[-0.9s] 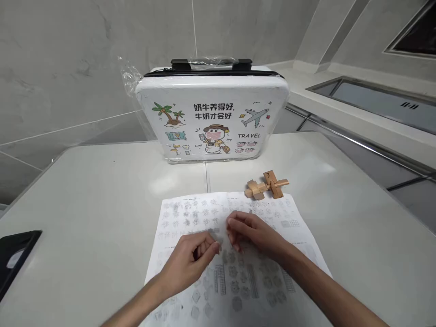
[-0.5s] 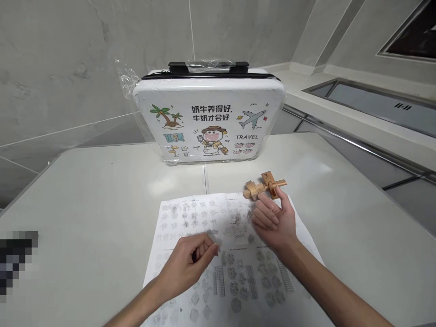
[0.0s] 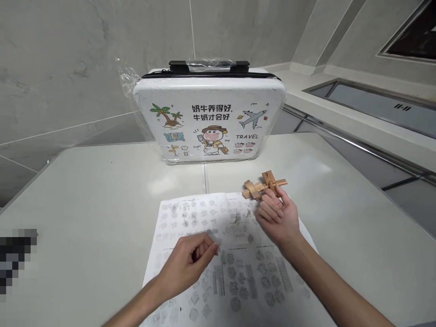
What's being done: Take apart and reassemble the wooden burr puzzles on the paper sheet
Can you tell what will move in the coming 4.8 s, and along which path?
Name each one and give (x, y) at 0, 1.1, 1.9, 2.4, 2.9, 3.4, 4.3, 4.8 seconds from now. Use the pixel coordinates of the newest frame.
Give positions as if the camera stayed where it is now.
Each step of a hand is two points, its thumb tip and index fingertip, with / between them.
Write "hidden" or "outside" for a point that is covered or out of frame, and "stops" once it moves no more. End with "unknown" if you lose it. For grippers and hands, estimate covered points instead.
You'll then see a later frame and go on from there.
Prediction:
brown C-notched wooden slat: (270, 183) (204, 246) (199, 249) (201, 224) (174, 204) (171, 208) (166, 214) (166, 214)
brown cross-notched wooden slat: (277, 183) (219, 253) (210, 244) (214, 222) (214, 216) (211, 228) (211, 246) (211, 242)
brown wooden slat with oval slot: (272, 183) (211, 252) (213, 247) (216, 222) (220, 218) (217, 229) (213, 248) (229, 251)
left hand: (219, 243)/(214, 263) (221, 304)/(217, 220) (228, 284)/(214, 218) (216, 258)/(219, 252) (179, 206)/(179, 202) (176, 203)/(170, 212) (197, 232)/(199, 230) (198, 231)/(203, 231)
right hand: (274, 186)/(279, 201) (217, 265)/(225, 275) (220, 238)/(231, 254) (225, 222)/(233, 239) (229, 216)/(236, 233) (227, 225)/(234, 242) (229, 251)/(211, 227) (227, 249)/(228, 238)

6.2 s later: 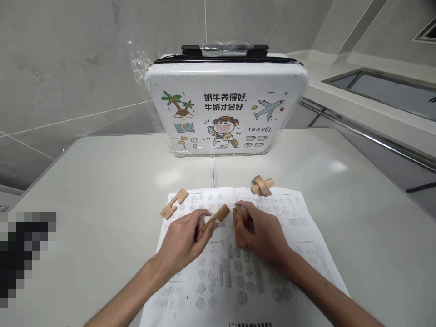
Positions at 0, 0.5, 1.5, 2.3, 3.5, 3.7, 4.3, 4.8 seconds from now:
brown C-notched wooden slat: (174, 203) (174, 203) (174, 203) (176, 192) (175, 198) (177, 200) (168, 202) (168, 202)
brown cross-notched wooden slat: (216, 219) (213, 221) (194, 208) (183, 205) (181, 199) (182, 200) (177, 203) (177, 203)
brown wooden slat with oval slot: (239, 227) (230, 227) (208, 205) (190, 206) (188, 199) stops
left hand: (212, 226)/(211, 217) (214, 230)/(217, 220) (204, 216)/(207, 211) (197, 207)/(187, 195) (192, 215)/(187, 183) (197, 210)/(190, 183) (206, 221)/(209, 200) (212, 232)/(219, 224)
right hand: (238, 216)/(235, 208) (234, 222)/(229, 213) (233, 230)/(223, 226) (233, 230)/(224, 226) (233, 229)/(223, 224) (232, 229)/(224, 223) (255, 197)/(259, 194) (261, 191)/(267, 178)

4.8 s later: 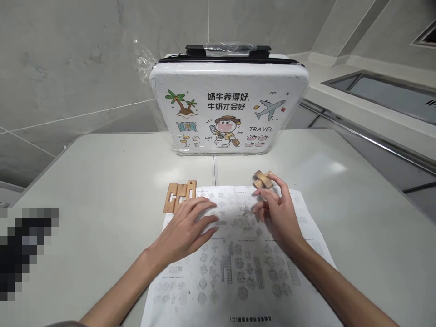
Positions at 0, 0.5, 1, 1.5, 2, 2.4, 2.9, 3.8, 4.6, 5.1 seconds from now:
pale notched wooden block: (262, 180) (231, 204) (220, 232) (221, 233) (226, 237) (226, 238) (224, 240) (210, 219) (216, 224) (224, 234)
pale notched wooden block: (262, 178) (233, 197) (221, 226) (227, 225) (229, 227) (229, 230) (230, 235) (236, 220) (231, 218) (231, 218)
pale notched wooden block: (263, 181) (229, 201) (217, 228) (216, 223) (223, 230) (223, 233) (222, 230) (215, 214) (221, 218) (223, 225)
left hand: (213, 229)/(220, 221) (218, 233)/(215, 202) (227, 252)/(223, 212) (226, 253)/(219, 214) (234, 252)/(228, 219) (231, 251)/(229, 225) (222, 233)/(229, 224) (203, 208)/(208, 205) (210, 214)/(214, 209) (232, 254)/(224, 213)
right hand: (261, 189)/(268, 176) (243, 208)/(239, 211) (233, 228)/(228, 224) (230, 229)/(226, 221) (226, 240)/(227, 213) (227, 243)/(223, 220) (228, 242)/(223, 219) (231, 231)/(233, 203) (228, 230)/(229, 206) (232, 229)/(229, 222)

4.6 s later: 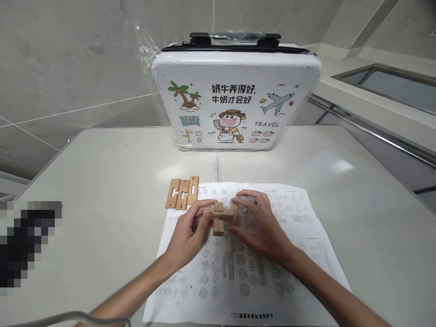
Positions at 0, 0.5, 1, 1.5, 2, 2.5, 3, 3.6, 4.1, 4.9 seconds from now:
pale notched wooden block: (218, 220) (226, 230) (218, 219) (220, 221) (210, 230) (174, 238) (165, 233) stops
pale notched wooden block: (234, 213) (234, 213) (234, 213) (230, 216) (217, 226) (182, 232) (173, 230) stops
pale notched wooden block: (223, 214) (225, 222) (249, 200) (237, 212) (225, 223) (191, 228) (183, 230) stops
left hand: (212, 210)/(216, 204) (234, 250)/(227, 209) (228, 233)/(221, 206) (230, 237)/(224, 205) (228, 240)/(225, 209) (196, 243)/(188, 211) (181, 237)/(173, 209) (165, 172)/(163, 169) (164, 175)/(164, 173) (165, 175)/(165, 173)
right hand: (230, 226)/(231, 202) (235, 225)/(231, 219) (252, 203)/(257, 208) (241, 219)/(237, 214) (238, 224)/(231, 219) (239, 219)/(233, 218) (239, 218)/(233, 222) (236, 220)/(231, 224) stops

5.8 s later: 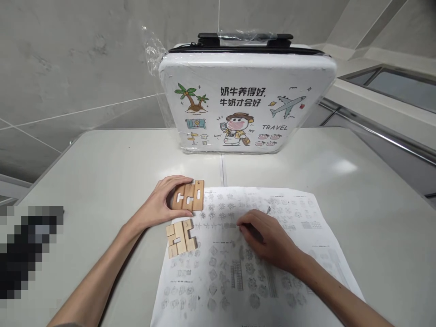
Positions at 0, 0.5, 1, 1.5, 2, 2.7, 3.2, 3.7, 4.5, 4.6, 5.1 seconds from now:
brown C-notched wooden slat: (178, 196) (179, 196) (181, 200) (182, 200) (182, 199) (234, 243) (233, 240) (233, 237) (231, 227) (231, 226) (230, 220)
brown cross-notched wooden slat: (189, 197) (189, 195) (190, 196) (190, 195) (189, 196) (241, 236) (245, 235) (242, 229) (245, 228) (245, 228) (255, 219)
brown wooden slat with oval slot: (199, 194) (199, 194) (199, 195) (200, 193) (198, 192) (252, 232) (255, 230) (255, 230) (263, 208) (263, 206) (278, 202)
left hand: (194, 215)/(193, 182) (196, 213)/(194, 181) (200, 216)/(199, 181) (202, 213)/(201, 178) (201, 210)/(200, 179) (253, 264)/(259, 209) (257, 257)/(266, 211) (249, 258)/(250, 215) (247, 248)/(251, 220) (253, 247)/(245, 228) (253, 230)/(248, 242)
right hand: (244, 227)/(238, 228) (244, 227)/(238, 228) (244, 227)/(237, 228) (244, 226)/(237, 227) (244, 226)/(237, 227) (261, 202)/(257, 203) (258, 206)/(254, 208) (250, 243)/(247, 205) (260, 229)/(263, 190) (261, 228)/(264, 189) (295, 217)/(270, 185)

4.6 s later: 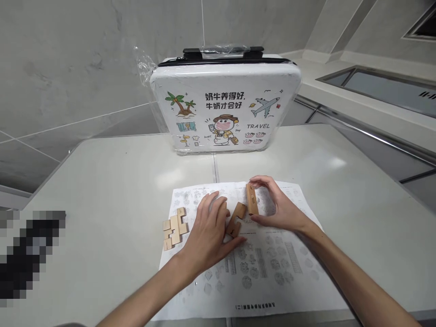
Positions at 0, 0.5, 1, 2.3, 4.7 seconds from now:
brown C-notched wooden slat: (220, 215) (218, 209) (218, 209) (218, 209) (229, 203)
brown cross-notched wooden slat: (236, 220) (244, 210) (237, 214) (240, 220) (236, 222)
brown wooden slat with oval slot: (251, 199) (262, 193) (255, 199) (248, 217) (237, 216)
left hand: (243, 236)/(235, 218) (240, 218)/(237, 230) (230, 218)/(234, 242) (234, 224)/(234, 250) (240, 234)/(247, 229)
right hand: (249, 217)/(251, 182) (272, 201)/(255, 178) (271, 215)/(245, 188) (260, 246)/(239, 203) (231, 230)/(223, 205)

